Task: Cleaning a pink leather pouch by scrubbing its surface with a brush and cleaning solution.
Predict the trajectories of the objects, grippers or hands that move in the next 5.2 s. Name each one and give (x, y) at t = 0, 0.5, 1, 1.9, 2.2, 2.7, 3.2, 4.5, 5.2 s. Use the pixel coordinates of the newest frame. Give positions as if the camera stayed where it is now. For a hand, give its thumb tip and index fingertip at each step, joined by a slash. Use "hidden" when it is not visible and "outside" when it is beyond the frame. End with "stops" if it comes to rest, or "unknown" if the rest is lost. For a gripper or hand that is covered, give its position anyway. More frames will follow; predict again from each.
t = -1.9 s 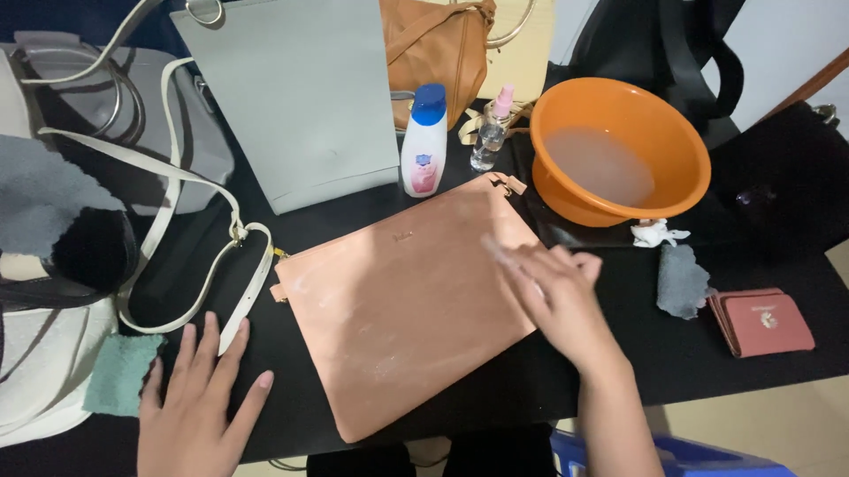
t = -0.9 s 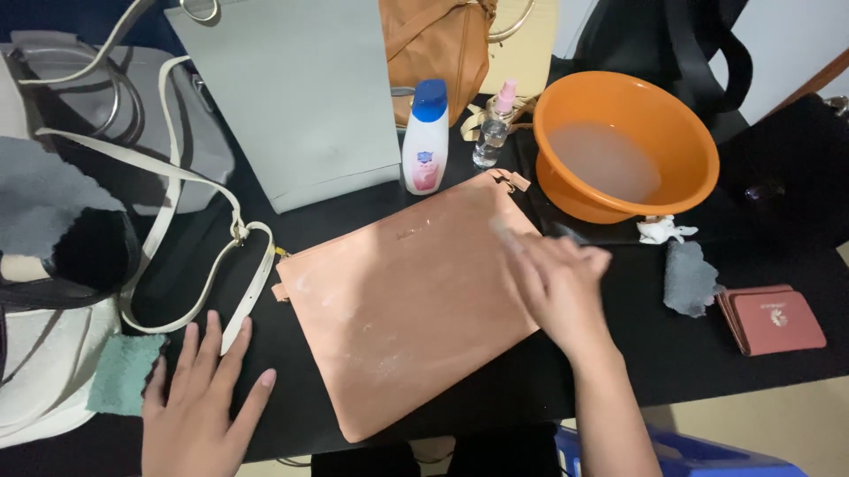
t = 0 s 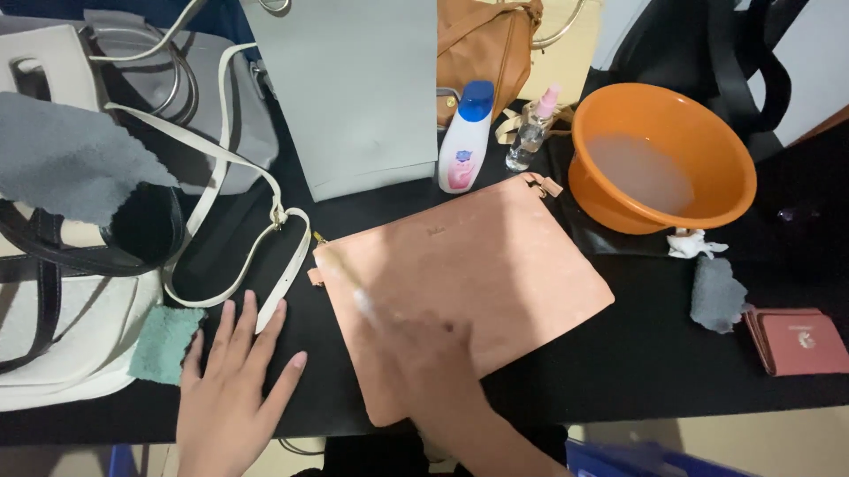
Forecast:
white and tan toothbrush: (367, 309) (412, 291) (367, 322) (441, 279) (506, 260) (505, 280) (490, 295) (443, 380) (601, 338)
left hand: (301, 359)/(283, 306) (300, 361)/(284, 304) (300, 361)/(284, 305) (305, 358)/(287, 304) (304, 357)/(286, 304) (305, 357)/(287, 303) (304, 355)/(287, 301) (307, 344)/(287, 295) (311, 344)/(287, 294)
right hand: (406, 348)/(385, 304) (428, 338)/(402, 284) (422, 366)/(381, 334) (468, 325)/(442, 290) (519, 299)/(523, 279) (528, 315)/(508, 307) (514, 320)/(506, 320) (491, 402)/(486, 398) (606, 383)/(604, 349)

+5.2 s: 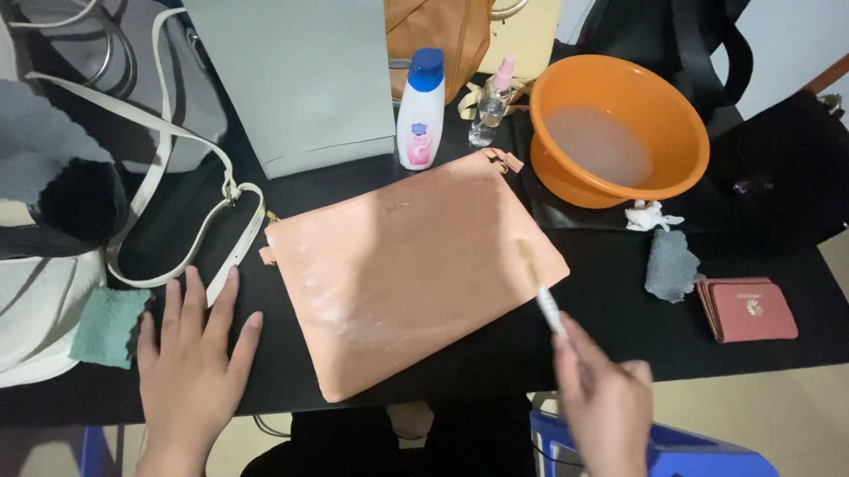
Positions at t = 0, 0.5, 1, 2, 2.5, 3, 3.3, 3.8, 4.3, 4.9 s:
white and tan toothbrush: (549, 310) (559, 335) (555, 341) (548, 335) (451, 383) (395, 437) (410, 426) (408, 419) (408, 404) (448, 397)
left hand: (256, 323)/(231, 273) (268, 341)/(214, 292) (277, 395)/(244, 337) (282, 324)/(271, 274) (257, 356)/(253, 304) (231, 341)/(208, 285) stops
right hand: (553, 353)/(552, 321) (566, 379)/(569, 344) (567, 387)/(562, 352) (557, 372)/(564, 343) (469, 411)/(468, 395) (406, 457)/(414, 464) (419, 445)/(432, 468) (420, 445)/(432, 461) (427, 426)/(446, 448) (447, 430)/(459, 443)

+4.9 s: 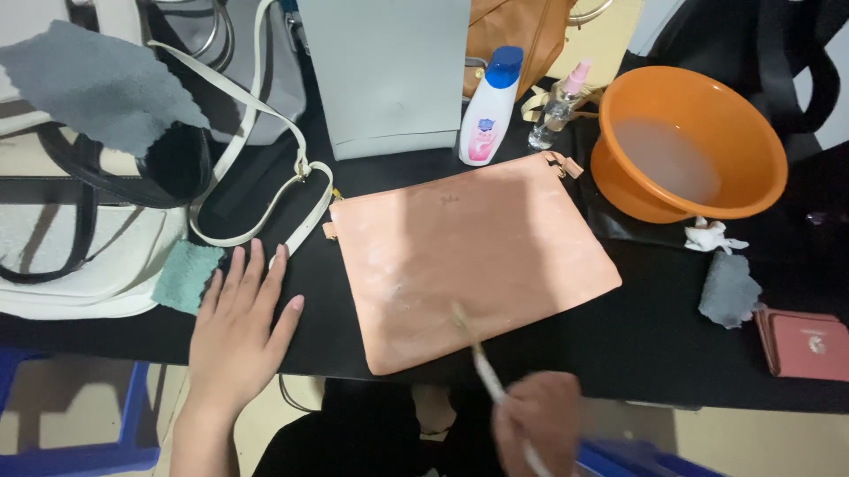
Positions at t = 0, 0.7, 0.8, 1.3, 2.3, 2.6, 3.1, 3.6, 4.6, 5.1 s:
white and tan toothbrush: (492, 382) (500, 367) (497, 398) (531, 353) (581, 331) (610, 332) (577, 335) (564, 311) (490, 353) (498, 355)
right hand: (489, 413)/(500, 427) (510, 399)/(516, 417) (514, 408)/(530, 434) (532, 377)/(542, 405) (588, 361)/(577, 377) (613, 359)/(608, 375) (589, 348)/(588, 361) (567, 323)/(578, 352) (503, 369)/(509, 389) (510, 353)/(525, 382)

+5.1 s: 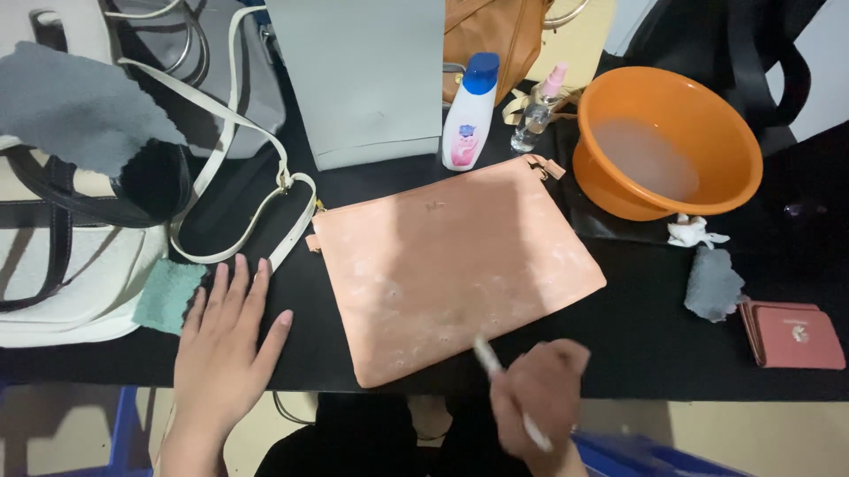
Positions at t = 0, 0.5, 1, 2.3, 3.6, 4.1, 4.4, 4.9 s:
white and tan toothbrush: (491, 360) (414, 352) (427, 344) (510, 328) (526, 259) (499, 267) (514, 243) (462, 291)
right hand: (502, 358)/(518, 387) (430, 380)/(440, 397) (442, 369)/(424, 351) (521, 336)/(529, 360) (525, 290)/(526, 277) (511, 286)/(500, 268) (514, 274)/(531, 251) (476, 303)/(478, 316)

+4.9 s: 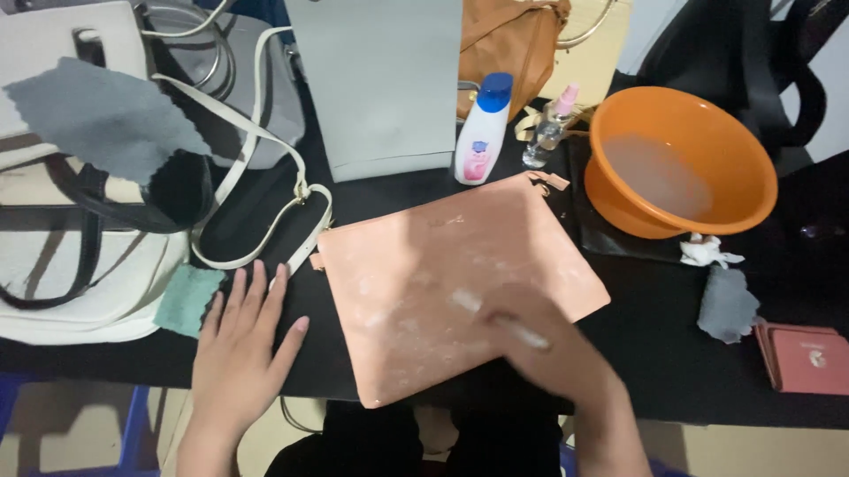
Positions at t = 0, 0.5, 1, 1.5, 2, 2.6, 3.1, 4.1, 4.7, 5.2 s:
white and tan toothbrush: (472, 303) (556, 238) (526, 228) (475, 272) (476, 317) (475, 303) (414, 335) (478, 245) (393, 303) (398, 327)
left hand: (302, 323)/(283, 267) (337, 334)/(341, 285) stops
right hand: (486, 316)/(488, 329) (559, 251)/(581, 273) (538, 244)/(541, 256) (499, 287)/(516, 255) (504, 323)/(511, 334) (491, 326)/(497, 338) (439, 341)/(446, 350) (510, 303)/(509, 285) (435, 317)/(429, 311) (425, 351)/(430, 355)

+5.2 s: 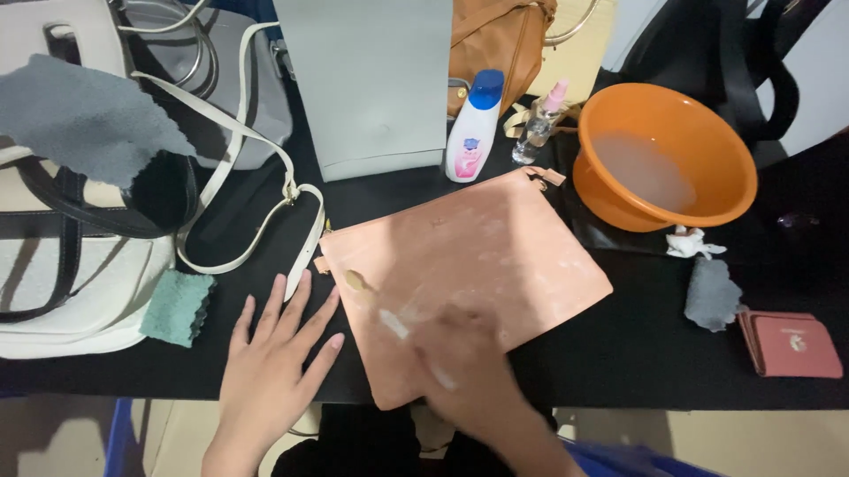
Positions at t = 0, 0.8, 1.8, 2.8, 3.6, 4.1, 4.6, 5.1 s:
white and tan toothbrush: (398, 327) (442, 328) (450, 388) (577, 370) (568, 362) (584, 344) (547, 342) (451, 360)
right hand: (426, 350)/(432, 354) (474, 356)/(477, 363) (476, 392)/(496, 424) (571, 402)/(570, 422) (573, 392)/(576, 417) (579, 366)/(590, 400) (543, 359)/(558, 389) (479, 376)/(477, 371)

